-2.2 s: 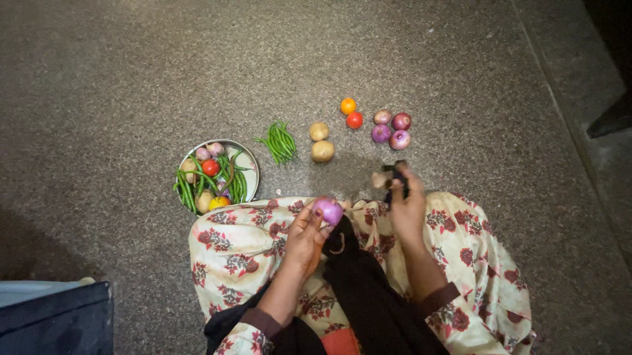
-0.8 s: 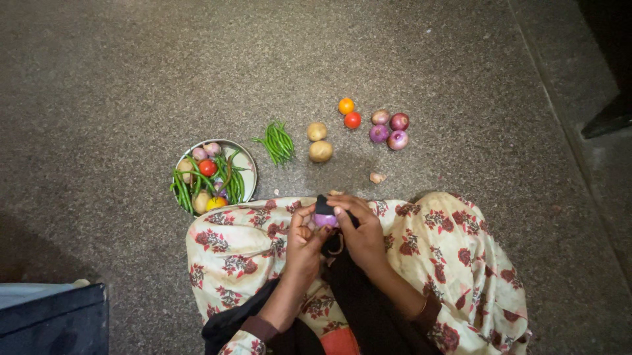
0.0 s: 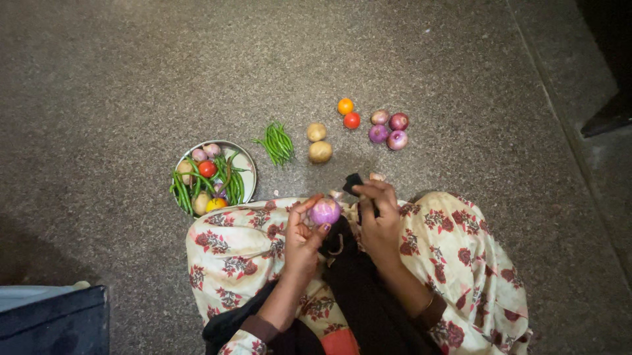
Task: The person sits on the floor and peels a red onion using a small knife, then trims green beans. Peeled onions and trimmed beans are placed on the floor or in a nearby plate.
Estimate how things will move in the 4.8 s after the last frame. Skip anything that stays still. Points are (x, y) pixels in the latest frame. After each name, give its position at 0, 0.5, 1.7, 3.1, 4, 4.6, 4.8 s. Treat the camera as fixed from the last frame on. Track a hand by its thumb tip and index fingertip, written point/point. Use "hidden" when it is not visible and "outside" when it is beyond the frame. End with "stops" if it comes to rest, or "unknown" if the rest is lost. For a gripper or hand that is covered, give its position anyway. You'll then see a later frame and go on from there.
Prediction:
small black cloth: (357, 187) (337, 197) (341, 197) (331, 210) stops
right hand: (361, 197)/(357, 188) (342, 214)/(337, 199) (348, 206)/(346, 198) (345, 217)/(343, 207) (340, 215)/(339, 210) (333, 209)/(333, 205) (334, 211)/(333, 207)

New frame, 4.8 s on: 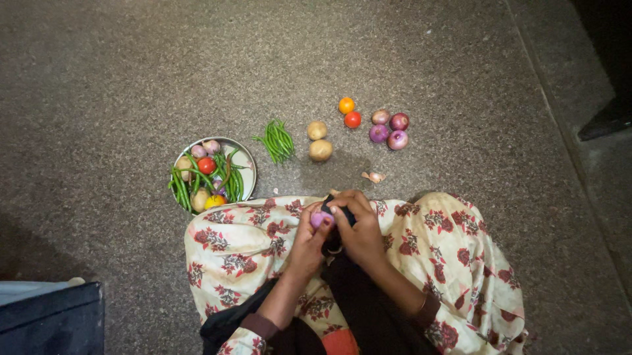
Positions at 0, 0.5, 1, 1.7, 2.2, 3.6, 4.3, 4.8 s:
red onion: (322, 219) (325, 219) (321, 228) (305, 275) (337, 273) (319, 281) (282, 252) (282, 247)
left hand: (327, 218)/(325, 203) (316, 217)/(318, 201) (313, 214)/(317, 204) (313, 268)/(324, 258) (353, 287)/(356, 268) (333, 285)/(328, 275) (297, 248)/(288, 237) (277, 228)/(284, 230)
right hand: (334, 210)/(334, 206) (338, 203)/(332, 202) (330, 212)/(329, 202) (342, 219)/(342, 213) (384, 203)/(381, 194) (359, 182)/(352, 183) (297, 206)/(296, 193) (305, 207)/(296, 189)

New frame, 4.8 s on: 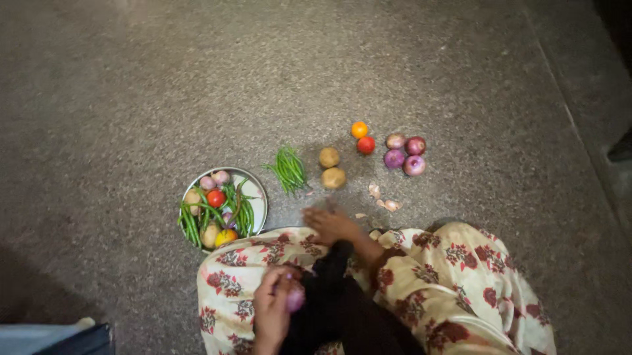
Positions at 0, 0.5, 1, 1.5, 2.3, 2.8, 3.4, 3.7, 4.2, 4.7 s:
red onion: (292, 296) (290, 271) (294, 263) (323, 242) (332, 248) (336, 251) (336, 248) (336, 247) (335, 242) (349, 244)
small black cloth: (340, 250) (340, 250) (340, 250) (340, 250) (360, 239) (374, 232) (342, 253) (345, 242) (345, 243) (358, 247)
dry onion peels: (388, 204) (379, 192) hidden hidden hidden hidden hidden hidden hidden hidden
left hand: (287, 275)/(294, 275) (286, 251)/(292, 252) (284, 245)/(293, 245) (318, 244)/(315, 228) (334, 258)/(327, 236) (339, 258)/(331, 237) (340, 259)/(332, 237) (345, 259)/(332, 234) (344, 253)/(332, 229) (352, 259)/(335, 227)
right hand: (313, 237)/(303, 217) (359, 208)/(367, 192) (444, 182)/(445, 184) (592, 297)/(605, 307) (335, 260)/(336, 239) (377, 222)/(375, 222) (346, 266)/(339, 254) (352, 243)/(345, 237) (345, 256)/(343, 238) (365, 227)/(349, 223)

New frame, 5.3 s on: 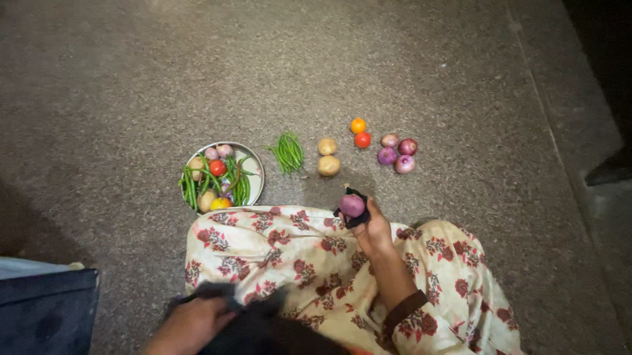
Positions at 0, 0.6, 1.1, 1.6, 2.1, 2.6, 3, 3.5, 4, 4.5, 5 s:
red onion: (352, 205) (321, 195) (324, 200) (328, 205) (320, 210) (319, 210) (327, 211) stops
small black cloth: (355, 211) (337, 189) (334, 188) (334, 192) (330, 199) (327, 196) (336, 197) stops
left hand: (234, 317)/(231, 308) (327, 200)/(319, 190) (319, 201)/(320, 189) (318, 206)/(320, 200) (320, 207)/(318, 206) (321, 207)/(317, 207) (325, 211)/(321, 204) (320, 207)/(318, 205) (321, 208)/(322, 205) (321, 208)/(321, 205) (323, 207)/(326, 207)
right hand: (372, 197)/(354, 192) (336, 202)/(335, 187) (341, 194)/(334, 186) (343, 192)/(334, 183) (335, 208)/(331, 195) (334, 213)/(325, 196) (343, 205)/(335, 193) (338, 209)/(329, 194) (342, 205)/(334, 193) (341, 208)/(331, 195) (344, 211)/(335, 197)

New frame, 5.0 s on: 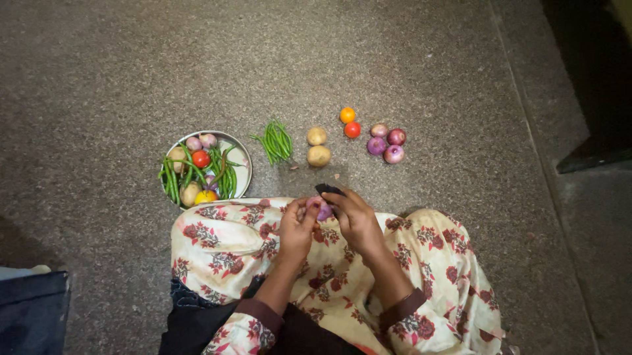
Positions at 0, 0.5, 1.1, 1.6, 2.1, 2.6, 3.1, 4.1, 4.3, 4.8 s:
small black cloth: (330, 192) (331, 192) (330, 192) (332, 194) (337, 196) (341, 199) (337, 198) stops
right hand: (338, 208)/(328, 194) (336, 199)/(328, 189) (337, 209)/(329, 194) (337, 205)/(330, 195) (330, 212)/(330, 201) (338, 201)/(339, 200) (337, 206)/(339, 202) (334, 210)/(332, 203) stops

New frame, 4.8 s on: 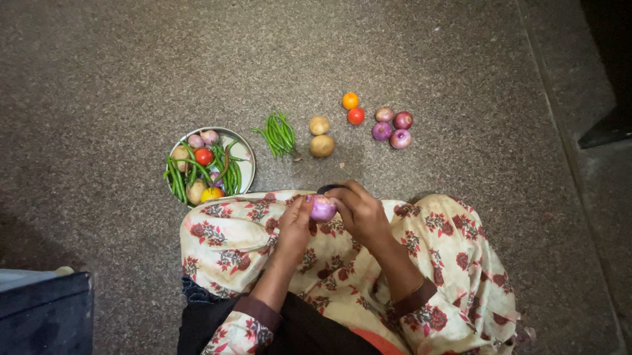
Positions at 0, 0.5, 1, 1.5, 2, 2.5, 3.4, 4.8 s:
small black cloth: (332, 190) (336, 192) (325, 194) (325, 195) (322, 199) (324, 198) (328, 196) (331, 197)
left hand: (307, 198)/(322, 203) (304, 197)/(319, 193) (314, 209)/(313, 192) (314, 205)/(315, 193) (317, 207)/(314, 195) (313, 204)/(311, 194) (316, 205)/(311, 197) (320, 205)/(317, 193)
right hand: (335, 199)/(331, 193) (321, 218)/(327, 185) (321, 220)/(321, 189) (322, 221)/(324, 192) (324, 220)/(321, 196) (320, 218)/(322, 196) (324, 218)/(327, 193) (322, 213)/(329, 193)

